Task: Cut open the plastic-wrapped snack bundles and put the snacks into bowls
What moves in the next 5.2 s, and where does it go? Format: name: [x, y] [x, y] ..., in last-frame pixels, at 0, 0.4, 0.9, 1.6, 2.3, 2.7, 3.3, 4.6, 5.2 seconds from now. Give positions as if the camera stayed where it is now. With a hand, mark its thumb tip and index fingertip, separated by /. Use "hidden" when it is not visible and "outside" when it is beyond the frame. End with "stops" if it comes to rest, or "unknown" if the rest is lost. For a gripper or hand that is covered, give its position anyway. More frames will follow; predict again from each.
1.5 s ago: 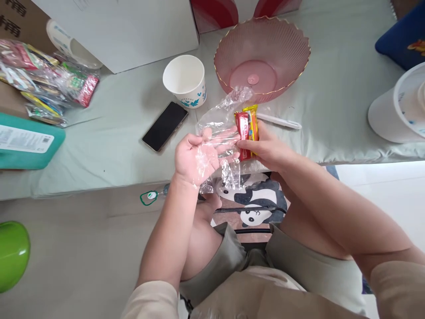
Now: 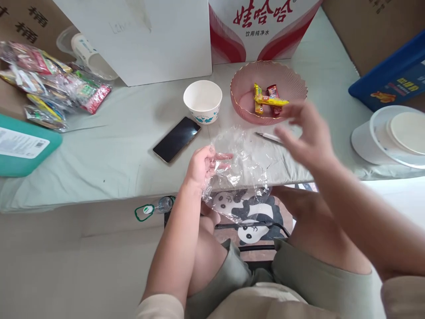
clear plastic wrap: [238, 173] [244, 169] [243, 175] [243, 167] [241, 155] [240, 164] [245, 172] [251, 164] [249, 165]
left hand: [217, 154]/[210, 157] [215, 153]/[207, 155] [232, 161]/[227, 161] [216, 145]/[219, 136] [205, 125]/[202, 126] [210, 150]/[208, 145] [209, 146]/[204, 151] [211, 145]/[194, 148] [218, 147]/[206, 137]
right hand: [271, 129]/[275, 109] [290, 159]/[285, 147] [254, 159]/[253, 129] [267, 145]/[265, 134] [282, 135]/[278, 139] [274, 157]/[275, 165] [277, 167]/[276, 157] [305, 159]/[307, 167] [302, 155]/[301, 162]

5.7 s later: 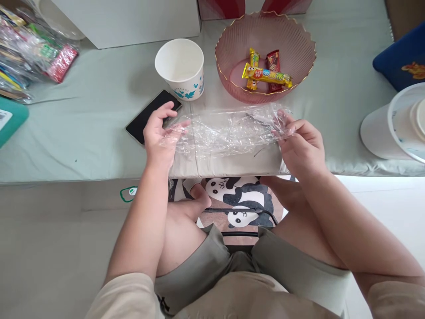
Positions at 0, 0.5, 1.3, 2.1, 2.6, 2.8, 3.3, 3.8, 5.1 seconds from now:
clear plastic wrap: [229, 131] [235, 133] [234, 144] [240, 148] [238, 138] [235, 142] [255, 148] [245, 153] [232, 154]
left hand: [188, 124]/[176, 119] [191, 146]/[190, 147] [218, 152]/[229, 135] [235, 144]/[228, 121] [229, 147]/[204, 109] [222, 160]/[211, 124] [220, 170]/[192, 110] [205, 139]/[198, 104] [221, 129]/[234, 134]
right hand: [280, 132]/[282, 138] [285, 141]/[277, 143] [241, 159]/[241, 162] [259, 153]/[262, 134] [253, 147]/[271, 109] [261, 156]/[283, 115] [254, 168]/[309, 107] unknown

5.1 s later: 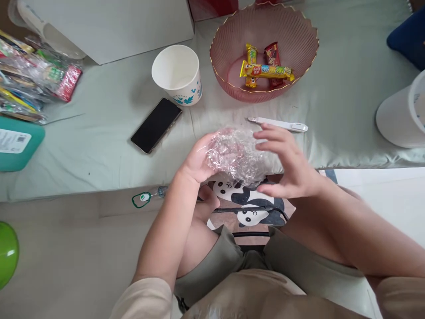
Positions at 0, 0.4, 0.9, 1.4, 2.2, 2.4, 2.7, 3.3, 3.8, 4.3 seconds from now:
clear plastic wrap: [236, 157] [236, 156] [242, 150] [224, 156] [234, 143] [238, 144] [236, 146] [240, 152] [244, 162] [243, 152]
left hand: [222, 132]/[236, 135] [209, 123]/[233, 140] [220, 136]/[229, 141] [218, 142]/[230, 146] [210, 152]/[221, 129] [214, 149]/[223, 135] [228, 144]/[226, 146] [209, 133]/[216, 137] [229, 156]/[232, 134] [231, 143]/[238, 133]
right hand: [253, 187]/[251, 148] [252, 141]/[257, 144] [250, 159]/[255, 157] [240, 182]/[236, 171] [247, 146]/[245, 140] [254, 137]/[254, 145] [246, 147]/[244, 150] [275, 126]/[257, 143] [265, 141]/[251, 139] [238, 170]/[252, 173]

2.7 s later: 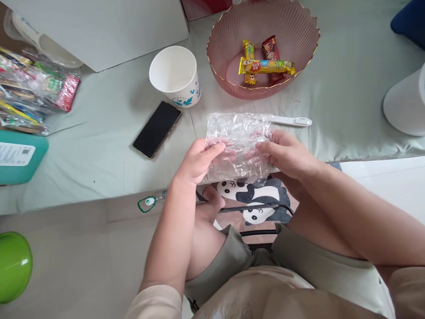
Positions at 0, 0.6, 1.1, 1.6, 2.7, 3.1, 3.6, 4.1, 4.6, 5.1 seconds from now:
clear plastic wrap: [239, 145] [244, 151] [249, 162] [247, 152] [248, 147] [180, 52] [172, 81] hidden hidden hidden
green, red and brown snack bundle: [58, 89] [58, 89] [58, 89] [58, 89] [58, 89] [58, 89] [58, 89] [58, 89] [58, 89] [68, 101]
clear plastic bundle wrapper: [57, 87] [57, 87] [57, 87] [57, 87] [57, 87] [57, 87] [57, 87] [57, 87] [57, 87] [63, 96]
left hand: [231, 144]/[229, 146] [211, 135]/[219, 138] [233, 157]/[235, 134] [234, 143]/[241, 132] [241, 153]/[242, 128] [146, 132]/[144, 128] [130, 135]/[127, 135] [107, 134]/[111, 134] [78, 163]/[84, 168] [73, 165]/[82, 169]
right hand: [250, 146]/[248, 149] [279, 123]/[261, 141] [270, 139]/[254, 137] [243, 170]/[258, 172] [245, 145]/[253, 140] [186, 46]/[177, 53] [175, 78]/[172, 78] [134, 72]/[134, 64] [75, 127]/[51, 115] [85, 124]/[87, 121]

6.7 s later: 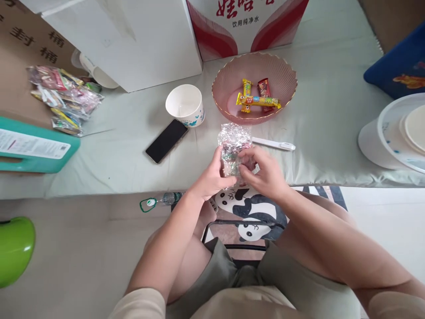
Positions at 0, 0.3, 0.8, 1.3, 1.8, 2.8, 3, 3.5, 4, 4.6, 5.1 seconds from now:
green, red and brown snack bundle: [234, 161] [235, 174] [233, 172] [226, 148] [228, 149] [195, 139] [205, 146] [230, 152] [238, 167] [240, 154] [229, 158]
clear plastic bundle wrapper: [234, 151] [236, 163] [231, 170] [224, 147] [226, 147] [193, 138] [202, 145] [228, 153] [227, 183] [242, 165] [245, 167]
white utility knife: [273, 144] [273, 144] [273, 144] [265, 142] [245, 161] [228, 166] [255, 145] [268, 145] stops
left hand: [243, 179]/[229, 143] [237, 186]/[232, 151] [235, 167]/[234, 153] [225, 147]/[224, 147] [230, 143]/[219, 138] [181, 133]/[182, 137] [190, 136]/[192, 138] [216, 142]/[220, 137] [234, 152]/[232, 141] [245, 163]/[236, 139] [225, 162]/[224, 147]
right hand: [242, 166]/[237, 159] [241, 157]/[246, 142] [240, 166]/[233, 158] [266, 147]/[268, 141] [239, 161]/[241, 168] [230, 171]/[238, 184] [254, 153]/[258, 154] [241, 165]/[233, 155] [248, 158]/[248, 154] [241, 162]/[249, 136] [272, 152]/[266, 137]

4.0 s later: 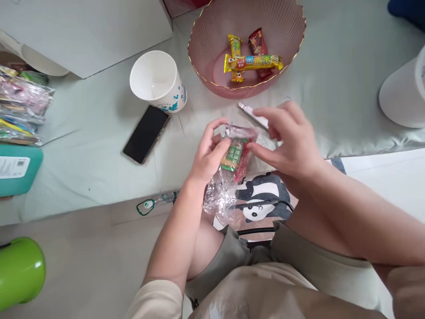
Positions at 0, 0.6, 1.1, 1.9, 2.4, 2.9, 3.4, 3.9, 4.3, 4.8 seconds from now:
green, red and brown snack bundle: [237, 153] [237, 137] [224, 142] [217, 143] [220, 143] [222, 144] [217, 143] [218, 141] [221, 140] [226, 143]
clear plastic bundle wrapper: [227, 177] [241, 151] [245, 151] [211, 163] [207, 155] stops
left hand: [230, 136]/[225, 121] [246, 148]/[230, 118] [220, 149]/[216, 131] [170, 163]/[168, 164] [193, 138]/[189, 129] [218, 159]/[215, 136] [202, 146]/[204, 129] [204, 142]/[205, 134] [211, 149]/[208, 142] [213, 148]/[211, 136]
right hand: [250, 141]/[248, 135] [241, 147]/[247, 111] [276, 129]/[267, 111] [239, 149]/[227, 135] [237, 147]/[223, 126] [236, 148]/[221, 127] [231, 156]/[218, 132] [223, 148]/[223, 138] [219, 150]/[224, 142] [217, 148]/[220, 147]

